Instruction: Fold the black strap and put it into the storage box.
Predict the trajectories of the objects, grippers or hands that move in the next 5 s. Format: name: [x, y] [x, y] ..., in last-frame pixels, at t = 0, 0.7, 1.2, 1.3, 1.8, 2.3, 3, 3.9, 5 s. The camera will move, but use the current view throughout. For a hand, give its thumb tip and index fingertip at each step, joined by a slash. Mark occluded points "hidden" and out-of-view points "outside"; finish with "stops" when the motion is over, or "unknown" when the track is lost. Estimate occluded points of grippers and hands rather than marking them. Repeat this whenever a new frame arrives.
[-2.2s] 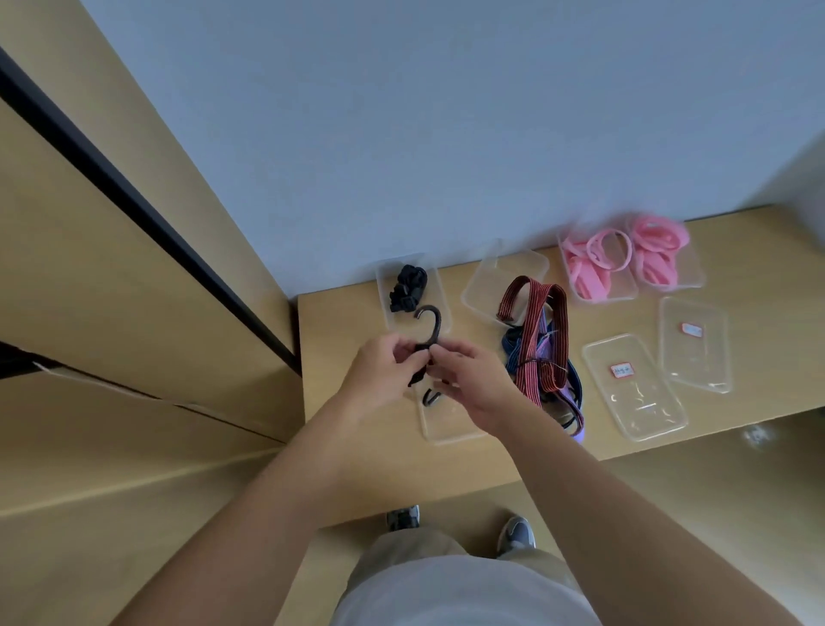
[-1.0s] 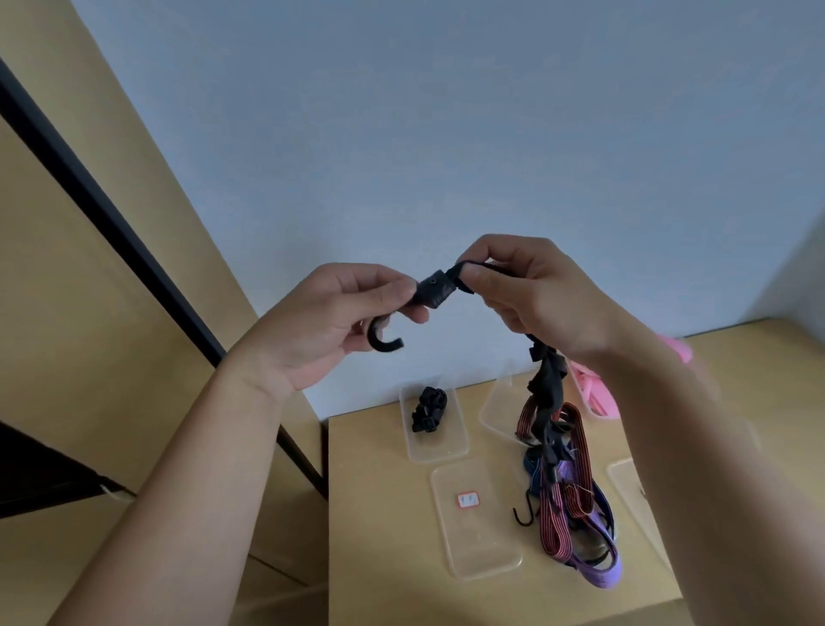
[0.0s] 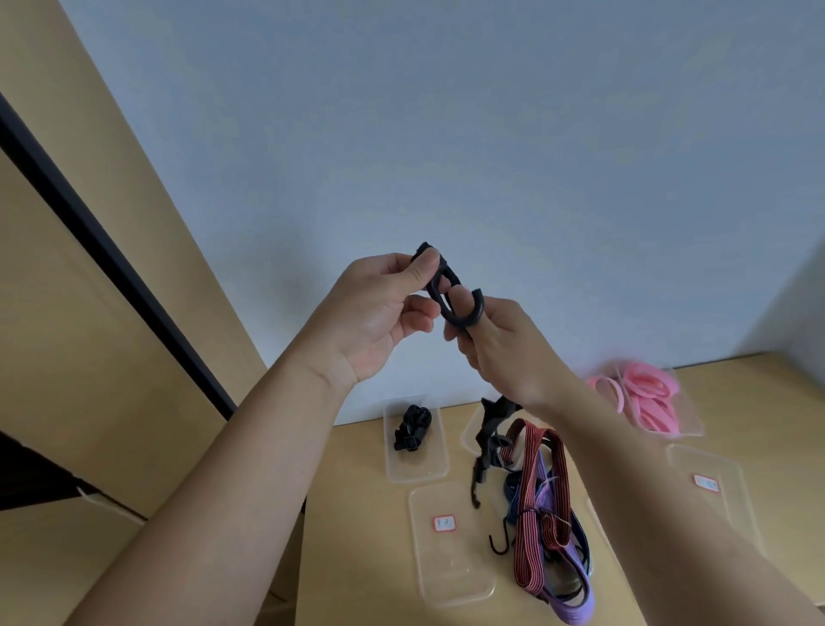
black strap with hooks: [451, 287] [442, 285] [427, 287] [427, 287] [446, 278] [422, 328] [421, 323] [418, 281] [438, 306]
left hand: [433, 257]/[439, 280] [412, 255]/[417, 272] [402, 257]/[402, 274] [403, 256]/[403, 273] [409, 278]/[419, 292] [409, 331]/[432, 332] [415, 316]/[427, 320] [412, 277]/[416, 279] [429, 298]/[427, 288]
right hand: [452, 283]/[449, 341] [460, 298]/[450, 350] [440, 304]/[435, 354] [438, 304]/[438, 355] [465, 286]/[464, 326] [452, 303]/[451, 313] [425, 295]/[427, 333] [430, 297]/[424, 340] [427, 333]/[465, 337]

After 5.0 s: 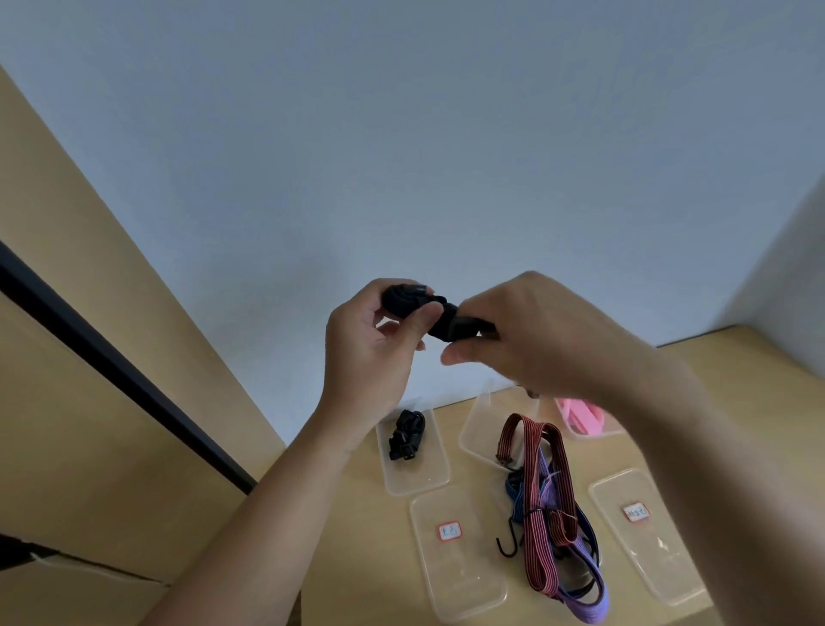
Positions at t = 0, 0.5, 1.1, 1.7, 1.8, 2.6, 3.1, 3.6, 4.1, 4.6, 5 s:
black strap with hooks: [443, 319] [460, 315] [442, 271] [453, 342] [448, 335] [477, 329] [413, 273] [395, 271] [410, 304] [427, 310] [454, 352]
left hand: [431, 308]/[429, 298] [449, 313]/[452, 305] [425, 273]/[422, 276] [442, 331]/[451, 323] [437, 327]/[447, 317] [451, 333]/[469, 319] [408, 289]/[417, 268] [389, 280]/[384, 267] [384, 300]/[391, 296] [400, 308]/[399, 298] [432, 342]/[431, 340]
right hand: [435, 351]/[478, 352] [473, 290]/[466, 304] [446, 308]/[430, 356] [460, 342]/[490, 346] [452, 340]/[476, 337] [470, 249]/[458, 332] [444, 309]/[440, 315] [427, 339]/[430, 374] [434, 347]/[442, 382] [465, 265]/[469, 309] [438, 273]/[477, 315]

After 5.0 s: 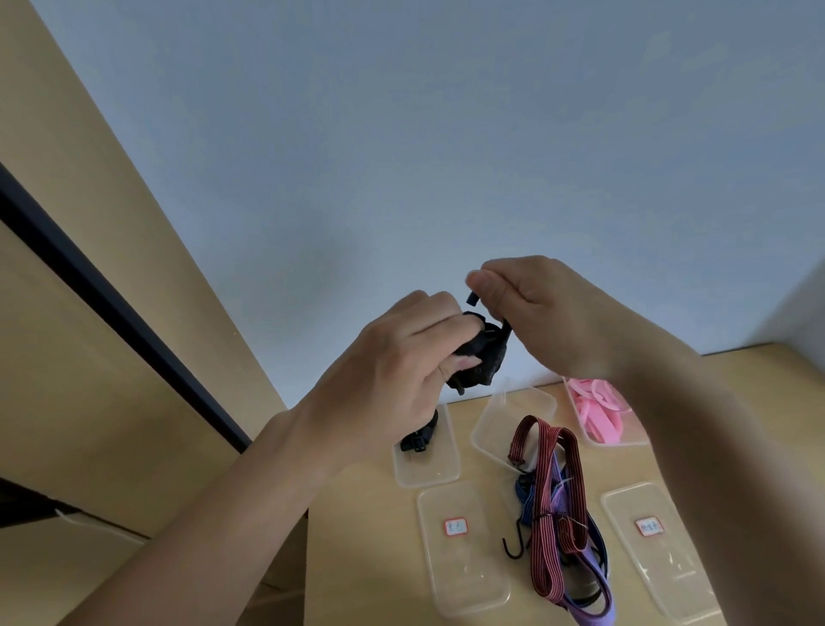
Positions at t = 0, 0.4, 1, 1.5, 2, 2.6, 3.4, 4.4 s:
black strap with hooks: [481, 351] [488, 384] [471, 391] [471, 375] [465, 357] [482, 348] [423, 388] [431, 451]
left hand: [459, 340]/[457, 337] [481, 339]/[493, 333] [477, 358]/[467, 329] [468, 322]/[462, 331] [458, 362]/[450, 332] [476, 348]/[455, 316] [402, 362]/[412, 365] [416, 451]/[432, 426]
right hand: [470, 268]/[509, 315] [451, 307]/[480, 353] [471, 291]/[428, 348] [480, 300]/[429, 343] [490, 298]/[449, 342] [524, 291]/[477, 318] [450, 369]/[440, 373] [441, 478]/[443, 471]

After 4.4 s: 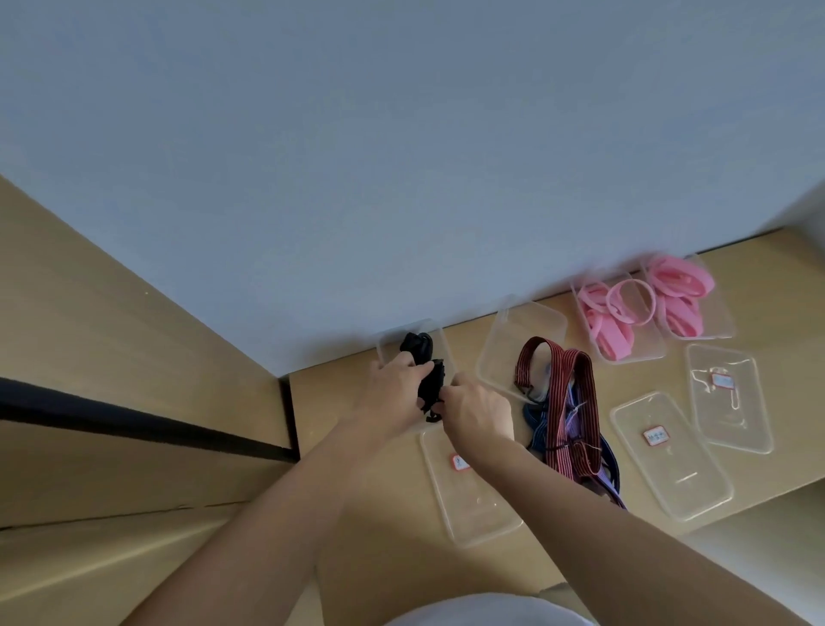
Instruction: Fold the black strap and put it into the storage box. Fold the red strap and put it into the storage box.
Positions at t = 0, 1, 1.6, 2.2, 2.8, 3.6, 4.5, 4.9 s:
red striped strap with hooks: [565, 407] [565, 407] [565, 407] [561, 433] [556, 428] [612, 423] [712, 336] [725, 323]
left hand: [416, 392]/[430, 360] [450, 383]/[436, 344] [554, 405]/[522, 354] [566, 453]/[545, 448] [563, 445]/[560, 439] [641, 405]/[641, 394] [763, 271]/[776, 256] outside/[788, 253]
right hand: [446, 416]/[448, 409] [481, 367]/[490, 354] [617, 377]/[616, 368] [615, 432]/[598, 428] [579, 440]/[582, 449] [656, 357]/[660, 336] [793, 264]/[812, 263] outside/[822, 250]

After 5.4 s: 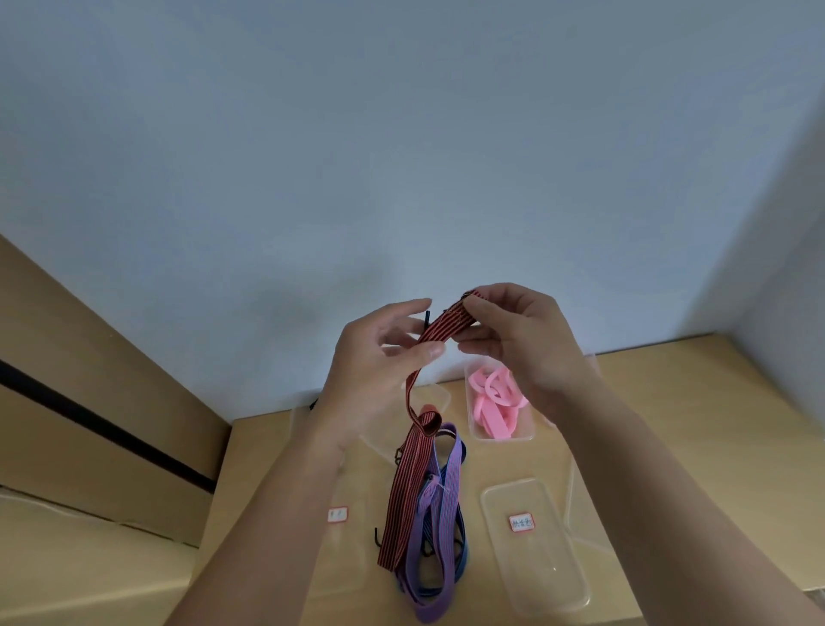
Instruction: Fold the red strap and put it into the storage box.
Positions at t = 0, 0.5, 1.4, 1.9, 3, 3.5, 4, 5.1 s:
red striped strap with hooks: [438, 333] [427, 302] [376, 311] [355, 310] [361, 285] [399, 270] [435, 326] [388, 347]
left hand: [440, 344]/[431, 302] [392, 298]/[393, 290] [361, 272]/[358, 253] [307, 261]/[305, 252] [351, 272]/[336, 253] [394, 299]/[383, 279] [410, 280]/[409, 267] [356, 315]/[373, 312]
right hand: [470, 303]/[465, 307] [442, 307]/[439, 301] [377, 355]/[388, 351] [396, 351]/[404, 368] [369, 300]/[374, 311] [408, 257]/[408, 253] [428, 290]/[421, 283] [445, 340]/[437, 328]

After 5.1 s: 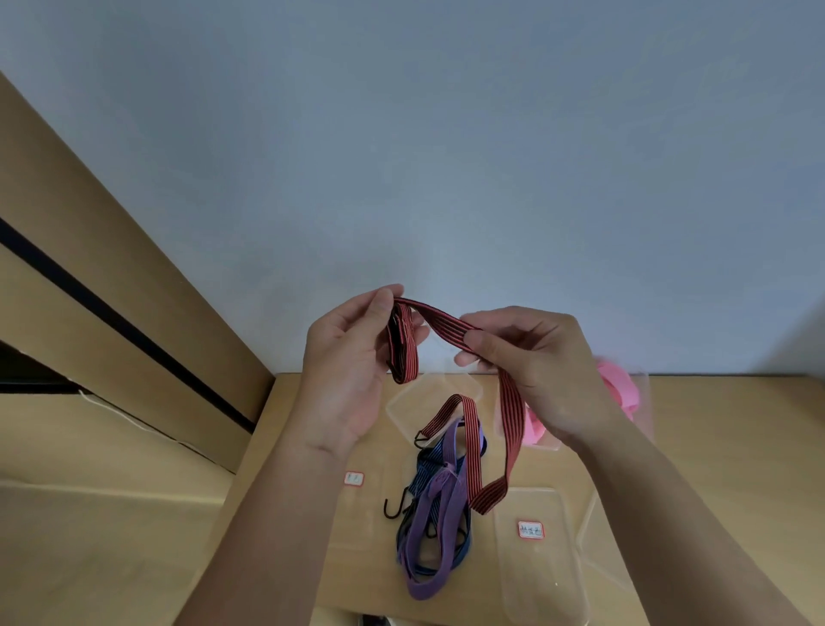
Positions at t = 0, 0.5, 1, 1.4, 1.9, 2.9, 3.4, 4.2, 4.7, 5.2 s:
red striped strap with hooks: [410, 336] [396, 335] [419, 323] [416, 330] [430, 305] [468, 309] [448, 313] [453, 312] [427, 312] [402, 317]
left hand: [384, 299]/[402, 298] [361, 294]/[378, 288] [399, 318]/[399, 303] [393, 321]/[389, 301] [407, 300]/[405, 287] [456, 296]/[446, 254] [437, 302]/[432, 269] [414, 298]/[419, 304] [390, 310]/[396, 303] [399, 313]/[383, 303]
right hand: [468, 337]/[459, 325] [390, 369]/[415, 342] [433, 336]/[430, 315] [439, 346]/[458, 344] [461, 311]/[461, 310] [482, 315]/[467, 289] [469, 343]/[458, 310] [487, 313]/[478, 304] [467, 302]/[461, 290] [405, 278]/[403, 286]

